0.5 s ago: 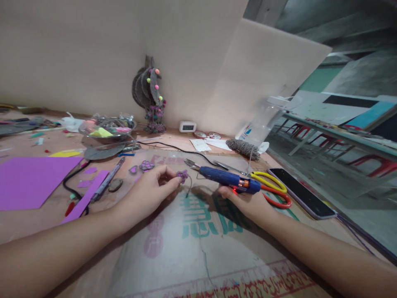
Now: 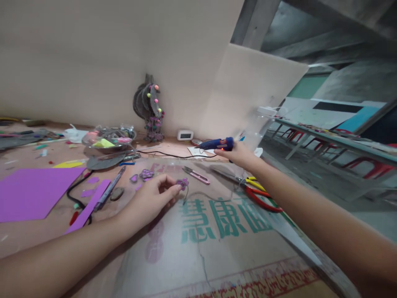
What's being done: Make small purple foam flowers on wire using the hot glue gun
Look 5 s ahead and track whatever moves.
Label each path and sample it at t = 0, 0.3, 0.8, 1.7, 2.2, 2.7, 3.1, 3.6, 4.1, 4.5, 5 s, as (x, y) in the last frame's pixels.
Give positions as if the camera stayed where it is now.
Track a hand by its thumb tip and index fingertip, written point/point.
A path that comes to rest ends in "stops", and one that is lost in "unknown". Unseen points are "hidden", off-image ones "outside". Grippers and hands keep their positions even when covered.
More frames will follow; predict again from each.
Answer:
left hand: (181, 186)/(177, 191) (181, 186)/(177, 191) (180, 183)/(175, 188) (182, 186)/(177, 192) (183, 188)/(183, 187) (183, 189)/(185, 190) (180, 184)/(183, 192) (180, 185)/(181, 195) (182, 187)/(183, 184) (181, 185)/(180, 191) (180, 182)/(179, 188)
right hand: (215, 151)/(218, 150) (212, 151)/(215, 151) (191, 190)/(199, 180) (189, 175)/(188, 179) (186, 177)/(187, 183) (182, 182)/(184, 189) (188, 178)/(184, 183) (184, 184)/(184, 184) (186, 184)/(187, 185) (185, 184)/(184, 187) (214, 161)/(214, 172)

